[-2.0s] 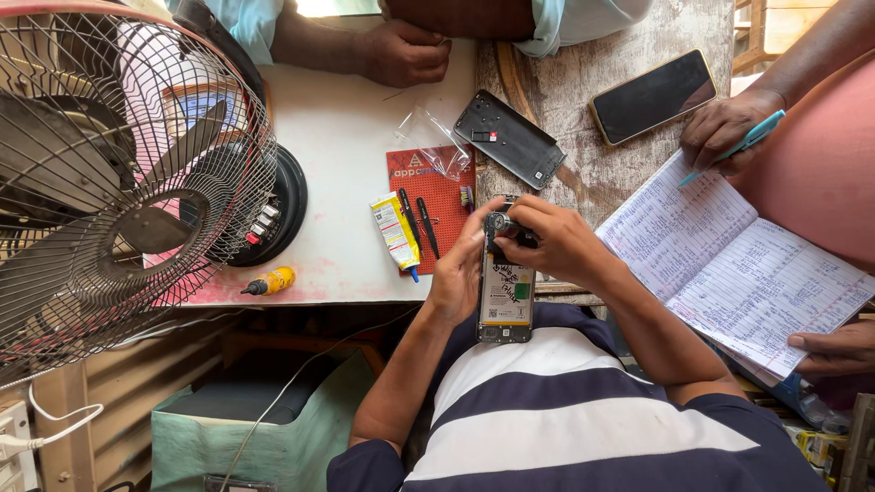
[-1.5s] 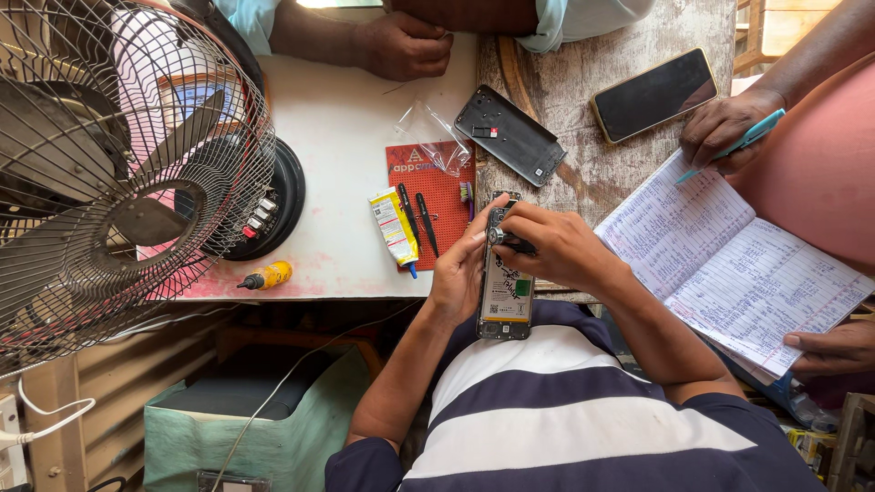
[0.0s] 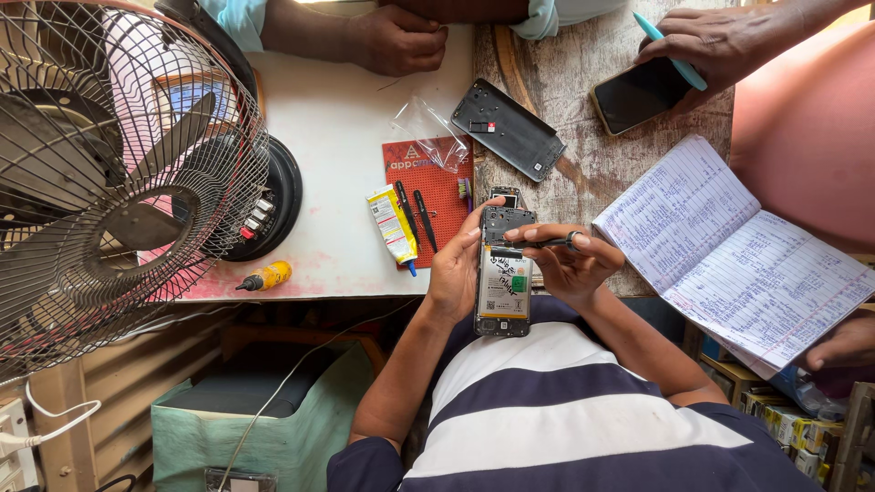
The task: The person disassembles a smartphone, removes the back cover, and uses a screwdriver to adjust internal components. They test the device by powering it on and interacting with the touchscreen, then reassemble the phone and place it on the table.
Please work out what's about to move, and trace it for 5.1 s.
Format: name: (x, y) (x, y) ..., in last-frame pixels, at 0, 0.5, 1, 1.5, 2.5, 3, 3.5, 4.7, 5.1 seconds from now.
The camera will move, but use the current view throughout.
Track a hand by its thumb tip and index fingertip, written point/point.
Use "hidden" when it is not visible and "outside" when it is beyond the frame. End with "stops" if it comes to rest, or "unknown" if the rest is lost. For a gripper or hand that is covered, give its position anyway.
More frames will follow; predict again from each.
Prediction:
smartphone with back cover removed: (505, 272) (505, 273) (505, 272) (508, 274) (520, 335) (520, 380) (495, 393) (593, 380) (634, 329)
small precision screwdriver: (544, 243) (545, 243) (545, 241) (534, 247) (549, 305) (513, 198) (440, 204) stops
left hand: (474, 233)/(501, 199) (475, 233)/(502, 199) (476, 232)/(502, 198) (479, 235)/(502, 201) (491, 299)/(510, 263) (480, 340)/(505, 309) (465, 358)/(462, 328) (593, 339)/(581, 308) (607, 296)/(610, 272)
right hand: (529, 248)/(575, 237) (529, 248)/(574, 239) (530, 246)/(575, 234) (539, 263)/(550, 246) (552, 337)/(573, 318) (506, 221)/(506, 211) (444, 252)/(449, 241) (608, 386)/(588, 356) (681, 367)/(619, 318)

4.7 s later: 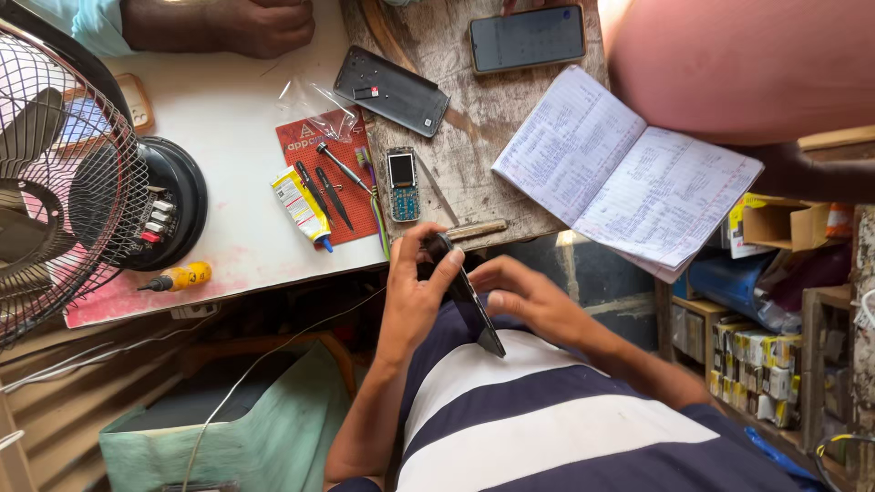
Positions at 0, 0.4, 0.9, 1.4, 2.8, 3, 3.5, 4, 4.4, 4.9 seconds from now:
smartphone with back cover removed: (468, 295) (502, 238) (519, 231) (527, 241) (488, 236) (470, 217) (438, 159) (441, 134) stops
left hand: (458, 254)/(443, 227) (450, 204)/(463, 186) (459, 198)/(473, 181) (466, 216)/(474, 198) (419, 200)/(435, 194) (401, 179)/(419, 176) (378, 108)/(396, 107) (391, 79)/(407, 83) stops
right hand: (490, 300)/(476, 280) (551, 263)/(505, 238) (552, 271)/(521, 230) (559, 275)/(530, 234) (512, 266)/(488, 231) (492, 249)/(472, 213) (455, 193)/(449, 163) (451, 166)/(447, 148) (456, 164)/(453, 144) (458, 173)/(457, 144)

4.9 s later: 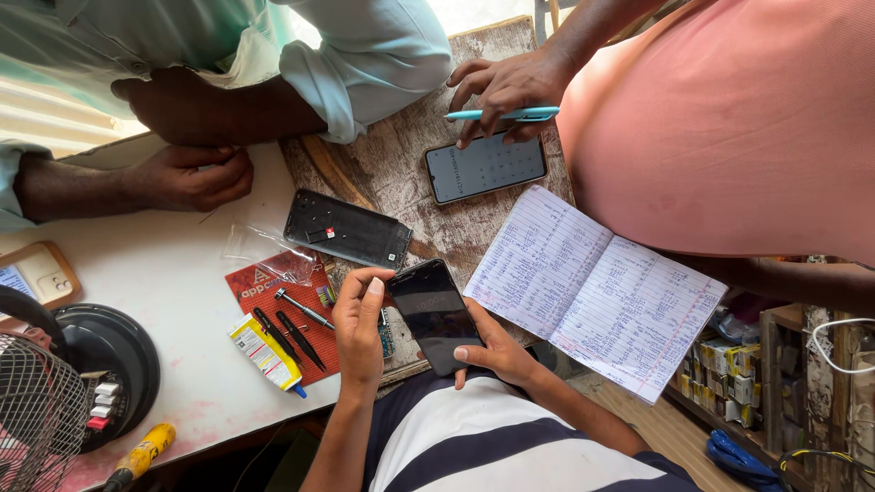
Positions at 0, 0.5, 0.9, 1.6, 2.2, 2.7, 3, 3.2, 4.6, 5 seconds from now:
smartphone with back cover removed: (436, 316) (436, 317) (436, 316) (436, 318) (437, 320) (473, 347) (467, 354) (467, 350) (469, 343) (466, 341)
left hand: (376, 283)/(391, 277) (375, 284)/(391, 277) (375, 284)/(390, 278) (376, 286)/(392, 279) (377, 287)/(393, 280) (459, 253)/(458, 234) (569, 233)/(538, 166) (580, 209)/(535, 142) (583, 181)/(528, 134) (588, 189)/(534, 139)
right hand: (456, 351)/(443, 296) (457, 352)/(440, 302) (457, 353)/(441, 299) (455, 353)/(443, 298) (457, 355)/(445, 299) (500, 385)/(472, 320) (496, 398)/(468, 330) (496, 395)/(469, 328) (496, 384)/(470, 317) (495, 383)/(468, 319)

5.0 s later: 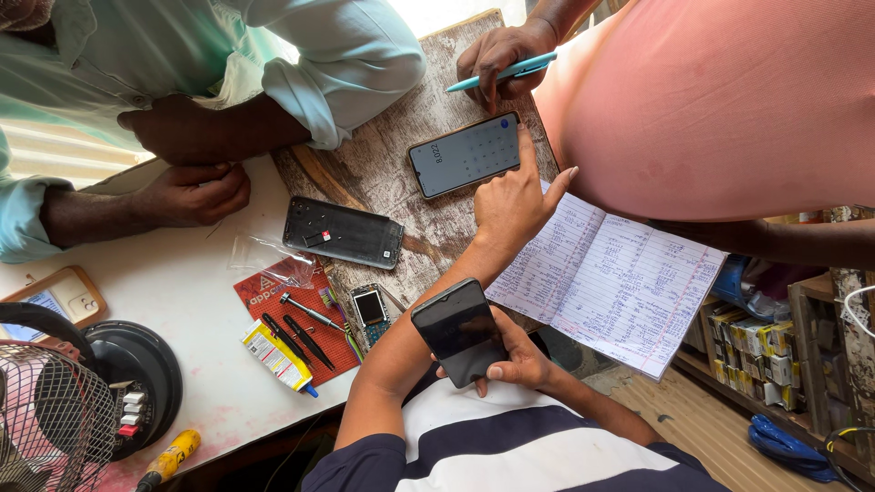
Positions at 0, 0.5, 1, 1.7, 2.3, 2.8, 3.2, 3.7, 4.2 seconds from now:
smartphone with back cover removed: (461, 332) (461, 336) (456, 347) (455, 355) (455, 356) (457, 342) (438, 368) (421, 399) (422, 422)
left hand: (573, 170)/(515, 127) (553, 183)/(516, 152) (499, 249)/(484, 242) (377, 291)/(394, 283) (381, 302)/(399, 294) (382, 317)/(406, 309) (373, 364)/(443, 335) (360, 390)/(425, 355) (360, 419)/(424, 375)
right hand: (491, 372)/(462, 311) (491, 378)/(463, 314) (486, 388)/(459, 321) (485, 394)/(469, 322) (486, 395)/(464, 323) (511, 354)/(452, 313) (499, 366)/(446, 343) (539, 362)/(539, 372) (528, 359)/(521, 347)

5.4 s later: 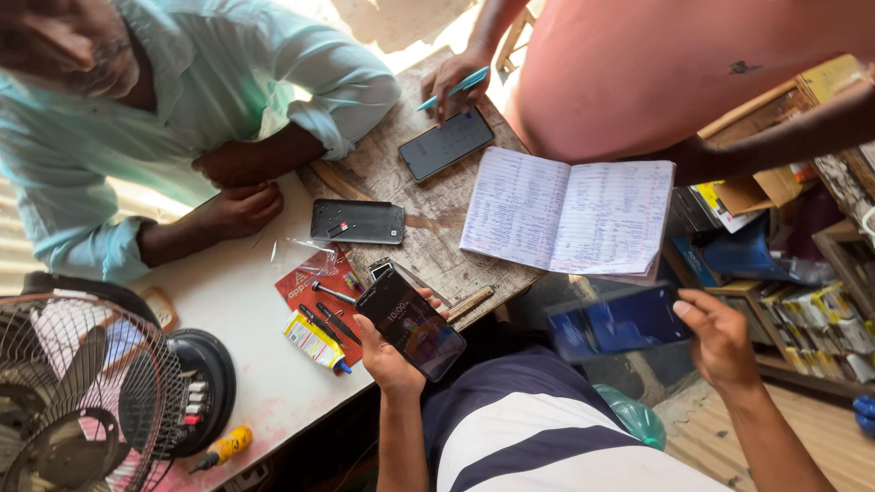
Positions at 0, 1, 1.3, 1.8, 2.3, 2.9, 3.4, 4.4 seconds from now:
smartphone with back cover removed: (410, 325) (376, 348) (381, 344) (396, 342) (396, 344) (398, 343) (396, 344) (357, 387)
smartphone with blue screen: (619, 323) (456, 287) (464, 288) (469, 297) (469, 297) (522, 313) (586, 336) hidden
left hand: (352, 317)/(407, 288) (318, 351)/(360, 310) (324, 348)/(366, 307) (385, 341)/(393, 303) (340, 344)/(382, 303) (330, 347)/(386, 299) (333, 346)/(387, 302) (300, 401)/(338, 353)
right hand: (672, 312)/(662, 297) (509, 324)/(465, 265) (518, 298)/(465, 264) (511, 298)/(474, 271) (515, 298)/(475, 272) (567, 284)/(495, 295) (561, 332)/(565, 313) (537, 320)/(538, 317)

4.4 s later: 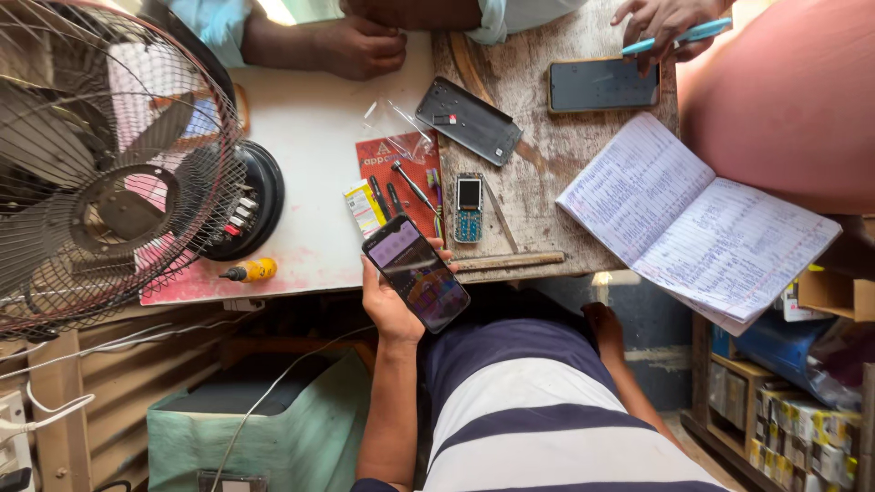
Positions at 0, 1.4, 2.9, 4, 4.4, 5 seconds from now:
smartphone with back cover removed: (416, 273) (409, 328) (458, 320) (483, 311) (470, 322) (459, 336)
small precision screwdriver: (414, 187) (389, 182) (403, 187) stops
smartphone with blue screen: hidden hidden hidden (638, 264) (526, 206) (452, 259)
left hand: (358, 256)/(414, 232) (376, 286)/(381, 272) (438, 262)/(455, 256) (462, 251)/(480, 250) (432, 262)/(453, 256) (413, 275)/(432, 267)
right hand: (581, 304)/(582, 302) (395, 203)/(394, 187) (560, 326)/(557, 321) (606, 323)/(638, 257) (540, 249)/(535, 190) (506, 265)/(458, 252)

